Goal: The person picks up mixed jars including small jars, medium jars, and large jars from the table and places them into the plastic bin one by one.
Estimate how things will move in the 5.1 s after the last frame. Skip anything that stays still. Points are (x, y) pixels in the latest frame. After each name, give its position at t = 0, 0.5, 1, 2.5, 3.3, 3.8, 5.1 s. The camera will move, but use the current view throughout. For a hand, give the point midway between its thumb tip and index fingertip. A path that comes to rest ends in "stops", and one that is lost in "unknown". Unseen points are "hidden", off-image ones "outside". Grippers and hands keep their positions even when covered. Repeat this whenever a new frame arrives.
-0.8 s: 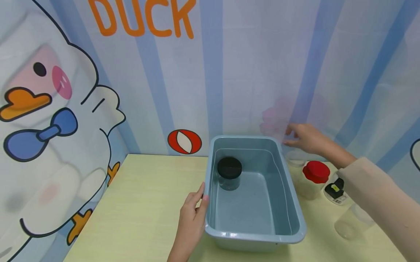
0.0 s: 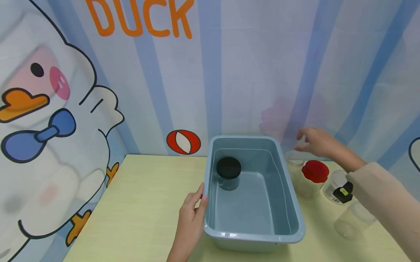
right hand: (289, 144) (294, 147) (297, 153) (299, 165) (301, 164) (303, 163) (306, 162)

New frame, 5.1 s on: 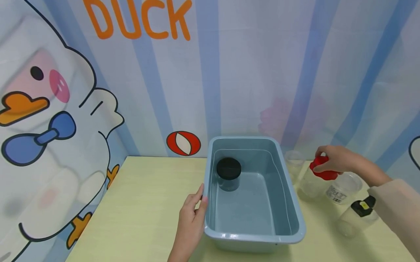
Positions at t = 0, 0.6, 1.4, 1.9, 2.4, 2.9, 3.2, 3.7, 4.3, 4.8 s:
clear jar with red lid: (318, 178) (317, 175) (320, 168) (320, 163) (322, 161) (322, 159) (323, 158) (324, 155) (322, 149) (319, 144)
right hand: (307, 162) (306, 160) (309, 152) (310, 149) (312, 147) (312, 144) (312, 142) (312, 140) (311, 134) (308, 130)

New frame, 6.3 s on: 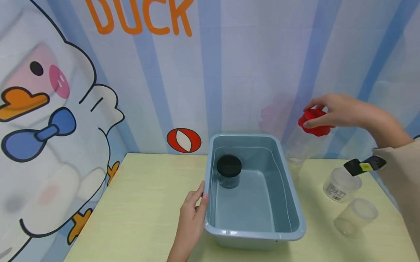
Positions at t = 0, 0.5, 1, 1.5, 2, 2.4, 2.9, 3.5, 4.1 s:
clear jar with red lid: (306, 134) (300, 133) (293, 132) (283, 133) (275, 134) (271, 136) (267, 142) (264, 145) (261, 148)
right hand: (297, 120) (291, 120) (284, 119) (275, 120) (267, 121) (262, 123) (259, 129) (256, 133) (254, 135)

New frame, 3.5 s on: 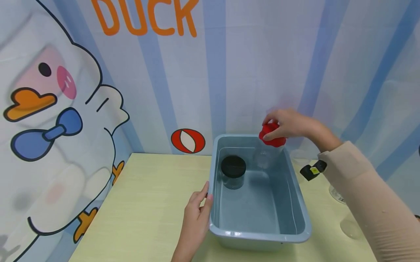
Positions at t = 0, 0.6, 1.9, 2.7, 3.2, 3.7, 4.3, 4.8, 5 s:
clear jar with red lid: (268, 146) (266, 149) (262, 155) (259, 160) (260, 162) (258, 163) (257, 166) stops
right hand: (260, 133) (258, 135) (253, 142) (249, 147) (249, 148) (247, 150) (247, 154) stops

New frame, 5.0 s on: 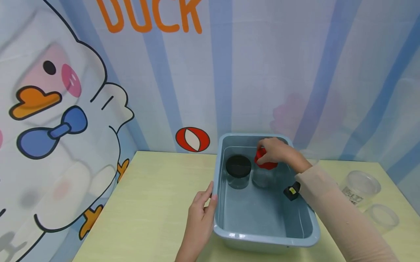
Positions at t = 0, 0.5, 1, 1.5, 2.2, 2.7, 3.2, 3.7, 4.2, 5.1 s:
right hand: (253, 154) (253, 155) (253, 155) (253, 155) (252, 155) (253, 152) (257, 146) (267, 140) (277, 135) (291, 138)

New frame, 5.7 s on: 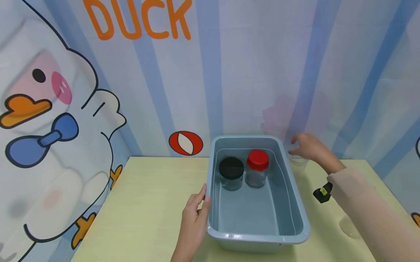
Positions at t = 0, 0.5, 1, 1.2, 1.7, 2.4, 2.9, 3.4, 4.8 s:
small clear plastic jar: (298, 164) (298, 164) (298, 164) (298, 164) (297, 165) (298, 166) (300, 167) (302, 169) (310, 168)
right hand: (284, 146) (283, 149) (284, 152) (284, 152) (282, 153) (284, 154) (287, 155) (288, 157) (295, 155)

